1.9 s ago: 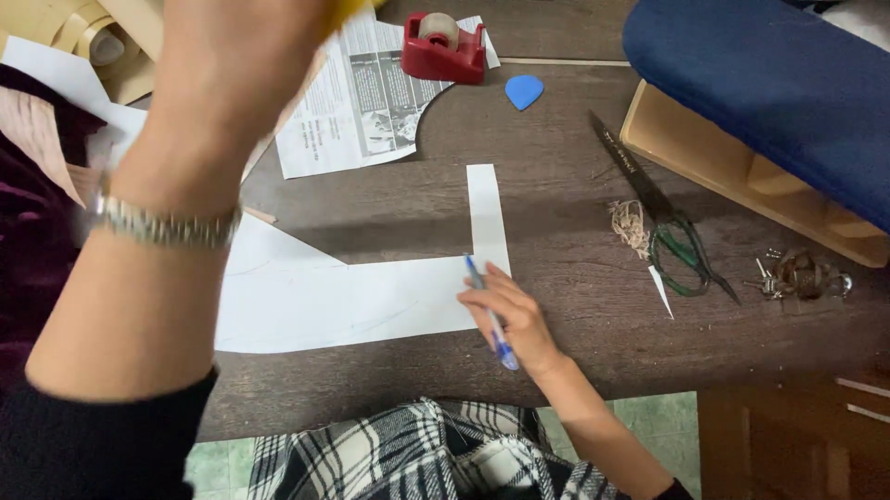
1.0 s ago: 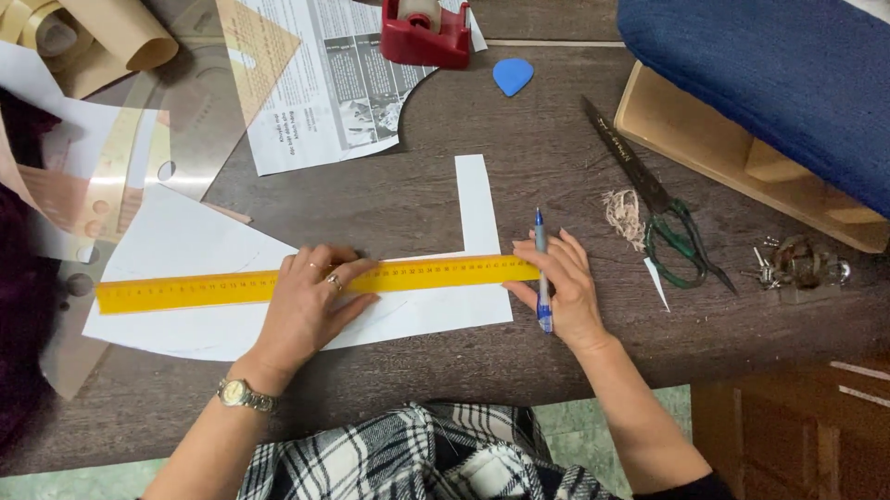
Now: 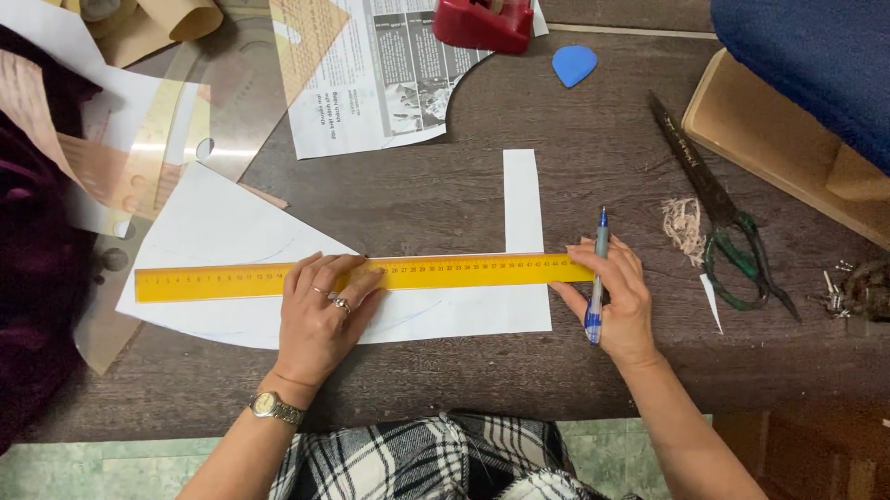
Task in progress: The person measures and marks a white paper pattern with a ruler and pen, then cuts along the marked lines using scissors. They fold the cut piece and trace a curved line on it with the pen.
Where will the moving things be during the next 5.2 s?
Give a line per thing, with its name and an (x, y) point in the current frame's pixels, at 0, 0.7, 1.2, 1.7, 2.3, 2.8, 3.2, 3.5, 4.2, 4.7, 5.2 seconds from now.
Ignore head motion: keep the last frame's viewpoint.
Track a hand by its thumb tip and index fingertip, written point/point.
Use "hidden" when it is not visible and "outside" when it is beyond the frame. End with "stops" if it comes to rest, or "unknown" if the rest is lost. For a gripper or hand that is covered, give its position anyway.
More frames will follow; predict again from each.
left hand: (378, 287)/(382, 272) (378, 287)/(383, 272) (377, 287)/(382, 270) (378, 287)/(384, 270) (378, 287)/(384, 271) (378, 287)/(384, 271) (378, 287)/(383, 272) (378, 287)/(382, 273) (379, 286)/(384, 271) (385, 291)/(387, 278) (477, 339)/(467, 286)

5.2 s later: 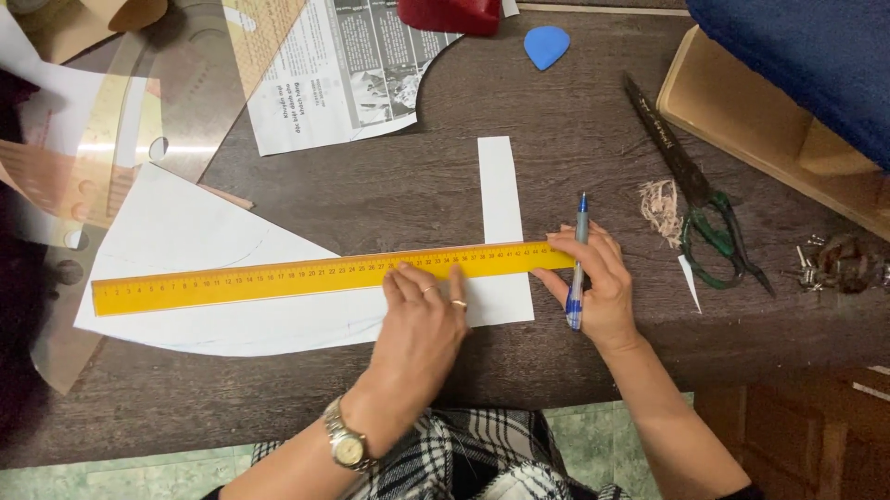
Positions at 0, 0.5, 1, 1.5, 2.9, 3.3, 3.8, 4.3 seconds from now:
blue and grey pen: (578, 261) (603, 246) (551, 235) (548, 235) (569, 230) (593, 231) (599, 273) (624, 273)
left hand: (458, 330)/(446, 277) (475, 334)/(483, 261) (476, 335)/(487, 260) (474, 336)/(483, 261) (472, 334)/(484, 264) (470, 326)/(485, 263) (332, 294)/(330, 257) (307, 288)/(297, 276)
right hand: (534, 270)/(549, 242) (567, 237)/(556, 217) (514, 240)/(506, 229) (513, 241)/(506, 236) (532, 235)/(527, 233) (556, 232)/(547, 230) (572, 259)/(560, 244) (598, 256)/(589, 232)

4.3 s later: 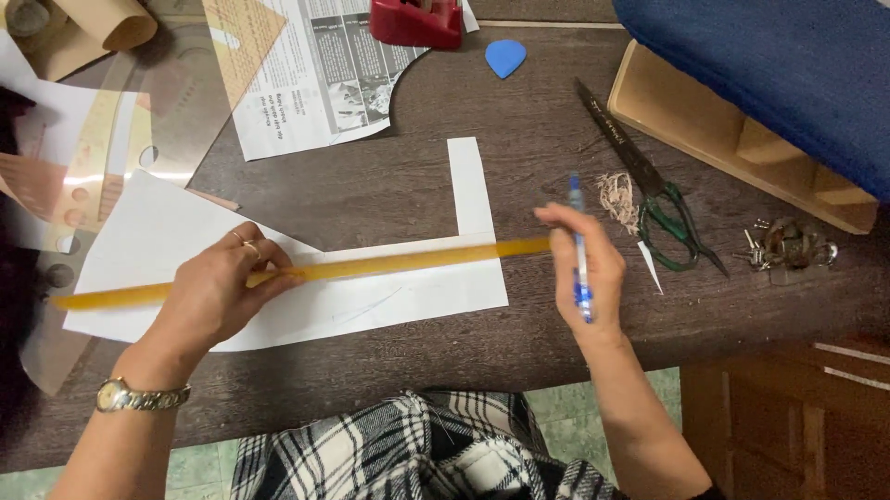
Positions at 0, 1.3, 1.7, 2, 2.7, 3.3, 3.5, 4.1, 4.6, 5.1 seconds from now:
yellow ruler: (314, 274) (412, 302) (414, 304) (417, 307) (419, 310) (421, 310) (414, 310) stops
blue and grey pen: (580, 250) (556, 288) (544, 297) (544, 293) (546, 294) (550, 294) (562, 294) stops
left hand: (292, 283)/(282, 272) (297, 335)/(298, 310) (309, 338)/(309, 311) (324, 336)/(325, 312) (326, 340)/(329, 322) stops
right hand: (556, 236)/(547, 216) (510, 305)/(518, 281) (506, 309)/(504, 293) (509, 302)/(506, 290) (510, 305)/(508, 294) (515, 300)/(513, 293) (525, 297)/(525, 289) stops

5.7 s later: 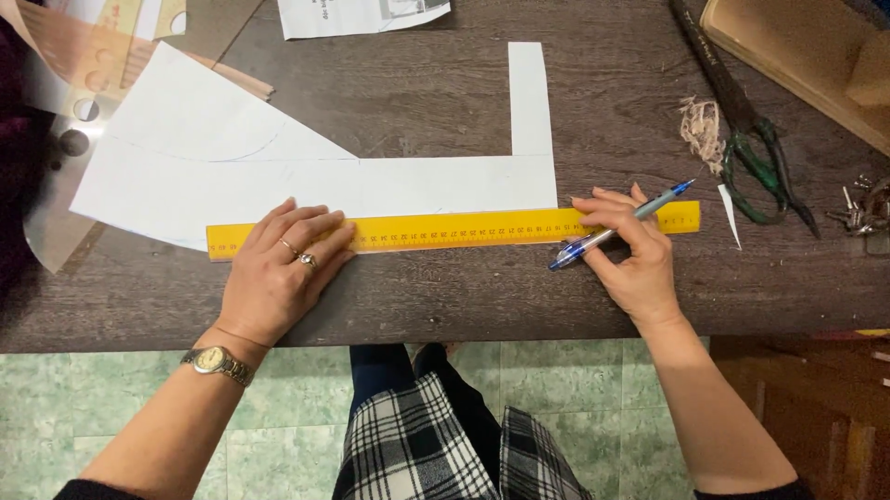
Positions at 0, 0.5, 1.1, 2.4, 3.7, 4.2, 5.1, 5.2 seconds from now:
blue and grey pen: (622, 225) (623, 225) (624, 225) (609, 287) (602, 282) (609, 289) (658, 283) (667, 261)
left hand: (350, 247)/(355, 230) (351, 247)/(356, 230) (346, 245)/(357, 230) (506, 225)/(523, 221) (507, 230)/(526, 217) (505, 230)/(527, 217) (510, 226)/(519, 225) (508, 229)/(519, 226)
right hand: (568, 238)/(580, 224) (569, 236)/(581, 225) (569, 237)/(583, 226) (583, 277)/(570, 256) (567, 262)/(563, 255) (578, 261)/(574, 256) (627, 257)/(617, 253) (642, 234)/(634, 226)

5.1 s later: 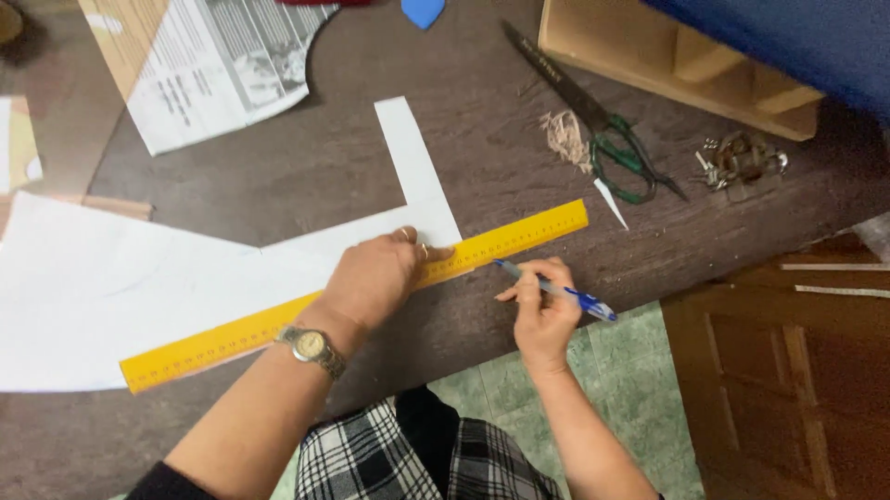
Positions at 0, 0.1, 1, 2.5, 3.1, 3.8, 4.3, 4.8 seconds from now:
yellow ruler: (369, 290) (364, 292) (259, 277) (158, 221) (158, 221) hidden hidden hidden
blue and grey pen: (555, 289) (554, 270) (441, 109) stops
green-handled scissors: (594, 117) (594, 117) (584, 113) (621, 213) (628, 236) (578, 219) stops
left hand: (420, 268)/(430, 263) (420, 271)/(430, 264) (289, 283)/(267, 269) (329, 279)/(292, 259) (336, 281)/(289, 258) (366, 279)/(307, 275) (367, 280)/(315, 277) (368, 279)/(314, 278)
right hand: (526, 271)/(518, 269) (530, 249)/(523, 243) (570, 101)/(568, 85) (635, 216)/(630, 239) (631, 236)/(631, 273) (597, 235)/(577, 246) (598, 235)/(587, 252) (596, 231)/(587, 248)

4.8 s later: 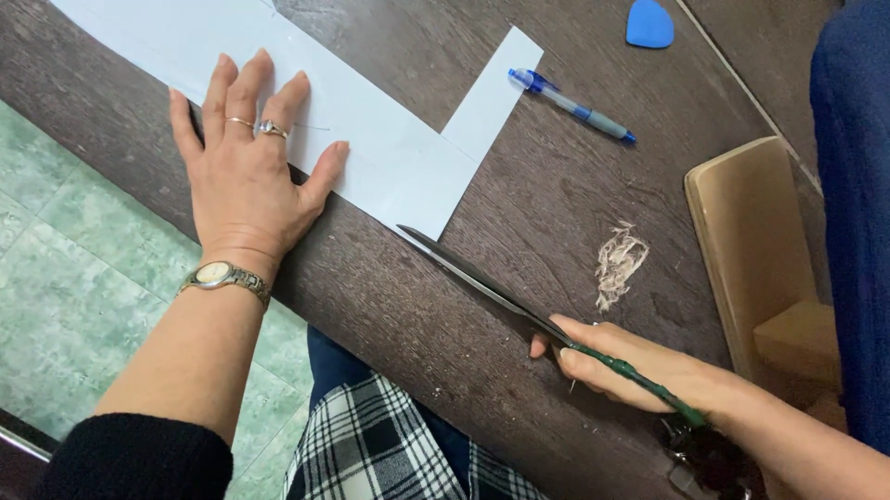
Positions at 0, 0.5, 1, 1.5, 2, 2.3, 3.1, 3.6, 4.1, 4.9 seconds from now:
right hand: (561, 357)/(534, 363) (563, 360)/(537, 361) (566, 354)/(536, 360) (567, 353)/(538, 364) (568, 358)/(540, 365) (562, 359)/(540, 366) (556, 360)/(547, 368) (556, 361)/(548, 369) (550, 356)/(566, 370) (560, 360)/(552, 349)

